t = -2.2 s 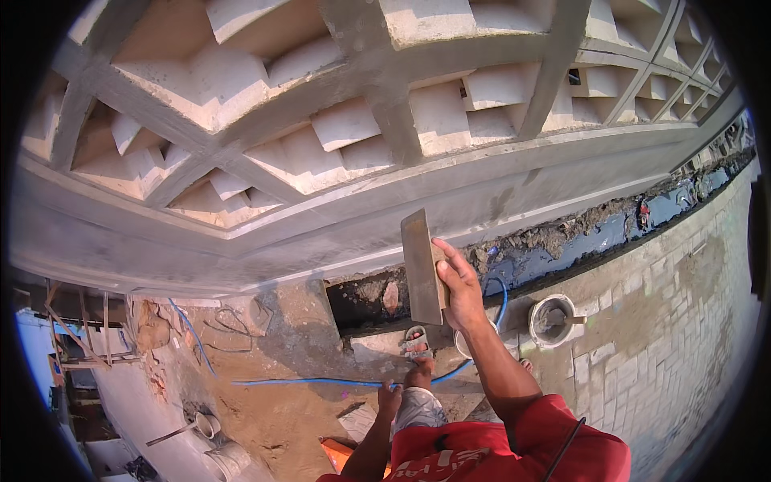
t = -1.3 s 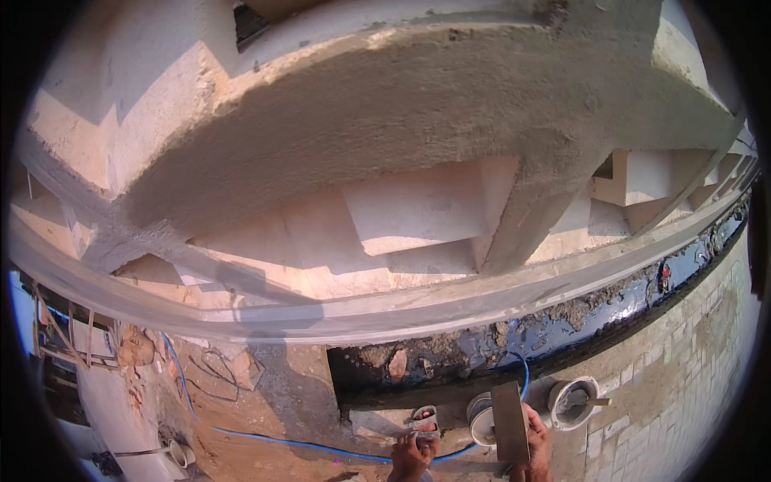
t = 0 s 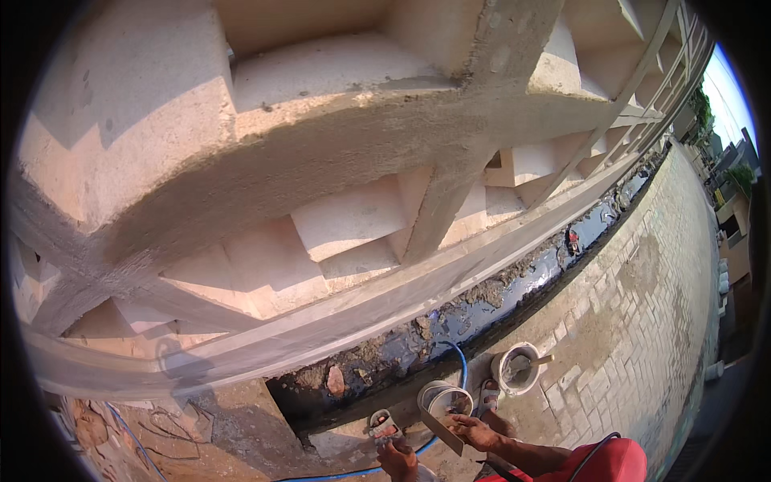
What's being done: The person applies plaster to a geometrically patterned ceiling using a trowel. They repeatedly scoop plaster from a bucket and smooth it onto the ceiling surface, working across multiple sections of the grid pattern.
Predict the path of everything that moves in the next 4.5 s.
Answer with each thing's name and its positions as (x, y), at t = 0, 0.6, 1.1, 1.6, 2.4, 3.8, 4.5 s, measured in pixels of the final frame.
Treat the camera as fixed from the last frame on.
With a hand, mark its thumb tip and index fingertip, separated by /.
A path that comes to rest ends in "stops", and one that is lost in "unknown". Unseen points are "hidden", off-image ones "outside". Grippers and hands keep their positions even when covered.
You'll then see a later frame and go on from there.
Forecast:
rectangular plastering trowel with wooden handle: (442, 431) (476, 419) (493, 402) (491, 426) (566, 360) (439, 417) (503, 382)
left hand: (397, 443)/(390, 442) (411, 443)/(402, 436) (416, 449)/(412, 445) (402, 465)/(393, 463) (429, 475)/(423, 474) outside (417, 481)/(405, 475)
right hand: (457, 427)/(453, 420) (500, 412)/(496, 407) (508, 402)/(499, 390) (509, 422)/(502, 417) (584, 359)/(564, 354) (444, 420)/(439, 414) (511, 383)/(508, 378)

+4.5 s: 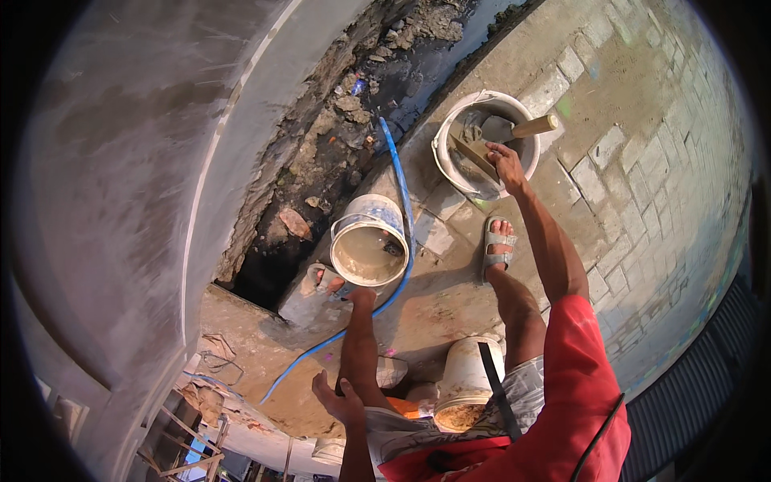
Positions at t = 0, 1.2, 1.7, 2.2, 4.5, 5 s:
rectangular plastering trowel with wooden handle: (477, 157) (460, 262) hidden hidden hidden hidden
left hand: (343, 382)/(325, 374) (338, 366)/(316, 358) (262, 374)/(248, 365) (273, 378)/(268, 374) (251, 388)/(249, 384) (254, 386)/(252, 379)
right hand: (492, 155)/(486, 147) (504, 268)/(462, 234) unknown

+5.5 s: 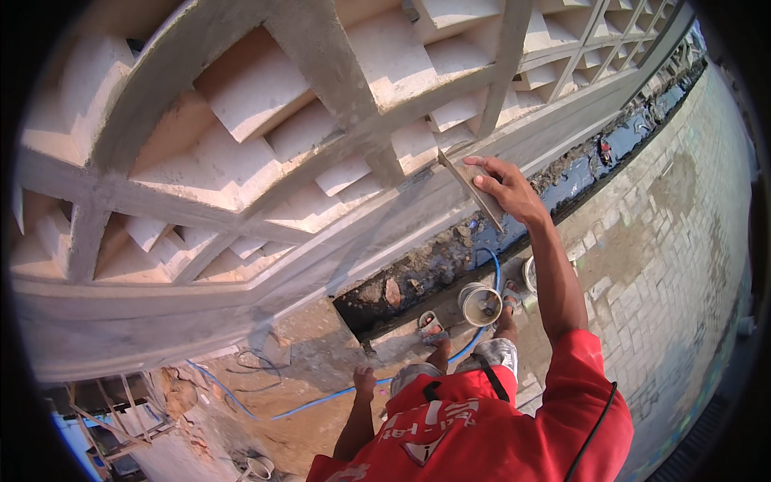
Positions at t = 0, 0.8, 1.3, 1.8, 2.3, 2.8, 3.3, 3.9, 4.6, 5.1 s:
rectangular plastering trowel with wooden handle: (472, 189) (411, 193) (445, 184) (414, 216) (370, 246) (474, 173) (397, 205) (408, 207) (372, 206) (386, 193)
left hand: (375, 372)/(373, 367) (370, 381)/(365, 371) (369, 379)/(365, 370) (365, 372)/(362, 369) (362, 377)/(357, 372) (366, 373)/(362, 366) (366, 378)/(364, 371) (359, 374)/(355, 370) stops
right hand: (480, 179)/(471, 162) (423, 184)/(429, 168) (454, 174)/(459, 159) (426, 208)/(430, 189) (387, 233)/(390, 212) (491, 171)/(489, 153) (409, 195)/(413, 179) (422, 197)/(425, 179) (387, 205)/(393, 189) (399, 195)/(409, 177)

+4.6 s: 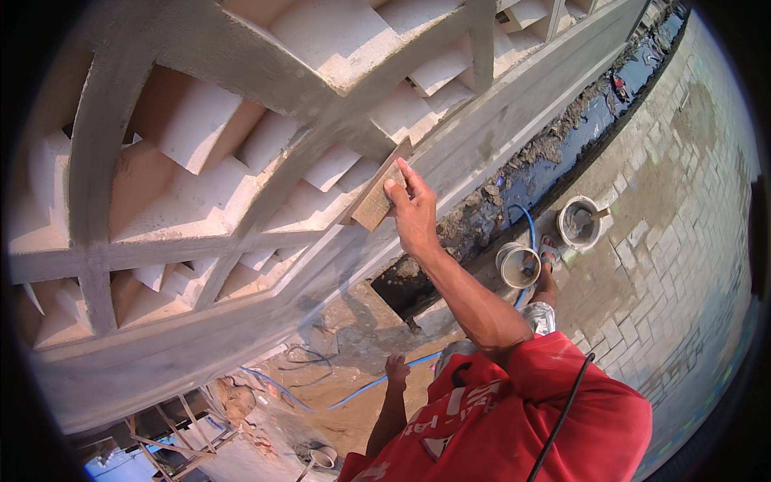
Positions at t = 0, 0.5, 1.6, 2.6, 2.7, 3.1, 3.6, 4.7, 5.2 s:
rectangular plastering trowel with wooden handle: (378, 188) (390, 172) (442, 151) (496, 139) (493, 141) (478, 152) (478, 173) (443, 179) (411, 198)
right hand: (393, 185)/(398, 165) (404, 171)/(413, 150) (458, 139)/(458, 120) (505, 119)/(491, 109) (501, 122)/(486, 113) (487, 135)/(473, 123) (489, 157)/(476, 144) (457, 161)/(457, 142) (430, 177)/(433, 156)

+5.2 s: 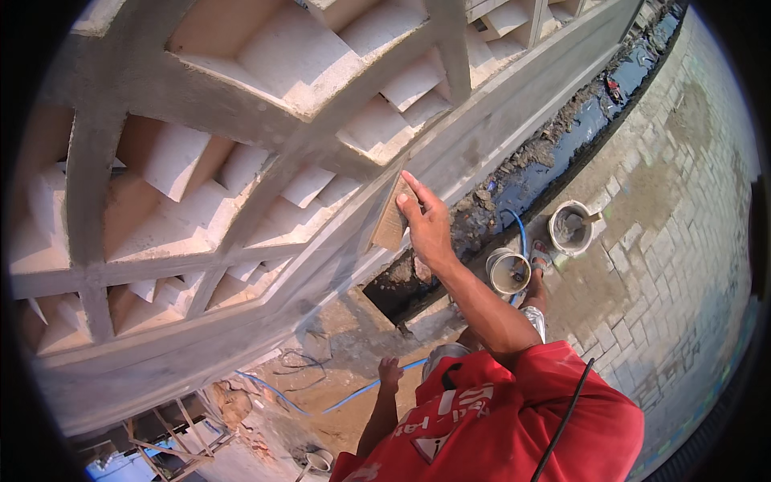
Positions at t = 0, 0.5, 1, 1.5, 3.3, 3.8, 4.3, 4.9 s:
rectangular plastering trowel with wooden handle: (389, 211) (416, 212) (470, 147) (464, 151) (520, 277) (507, 283) (483, 201) (442, 141)
left hand: (397, 359)/(393, 355) (402, 355)/(400, 351) (408, 351)/(406, 348) (406, 356)/(402, 351) (485, 355)/(475, 349) (483, 349)/(473, 345) (454, 338)/(445, 333) (410, 352)/(405, 348)
right hand: (408, 191)/(412, 168) (432, 191)/(425, 172) (478, 127)/(465, 117) (467, 129)/(452, 124) (522, 277)/(524, 272) (508, 274)/(502, 272) (497, 197)/(485, 174) (458, 130)/(461, 111)

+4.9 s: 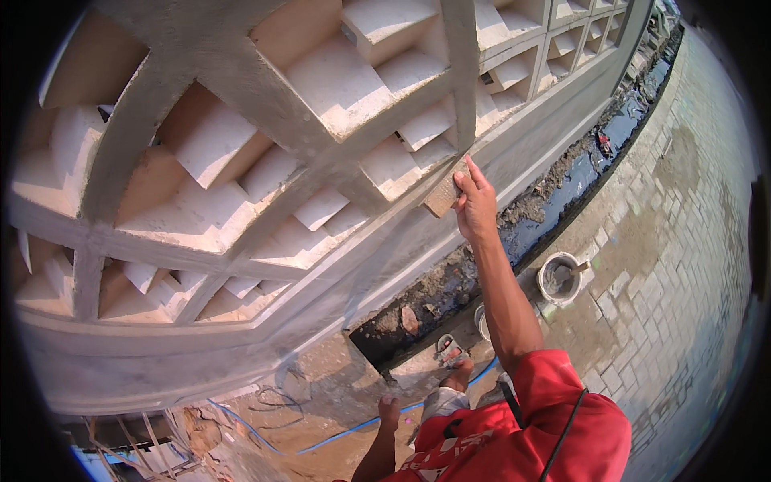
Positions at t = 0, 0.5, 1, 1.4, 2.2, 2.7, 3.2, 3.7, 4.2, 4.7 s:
rectangular plastering trowel with wooden handle: (446, 186) (441, 212) (416, 226) (416, 201) (366, 236) (458, 236) (450, 184) (326, 293) (484, 213) (470, 185)
left hand: (395, 398)/(390, 394) (394, 386)/(390, 383) (389, 391)/(386, 389) (386, 387)/(382, 384) (383, 391)/(379, 388) (385, 382)/(380, 379) (400, 389)/(396, 385) (394, 406)/(392, 404) (393, 384)/(389, 382) (437, 398)/(434, 396)
right hand: (461, 174)/(464, 159) (452, 198)/(458, 179) (427, 216)/(432, 194) (429, 189)/(434, 174) (379, 227)/(387, 209) (475, 232)/(470, 211) (467, 172)/(466, 157) (339, 284)/(341, 264) (492, 204)/(480, 184) (469, 183)/(455, 167)

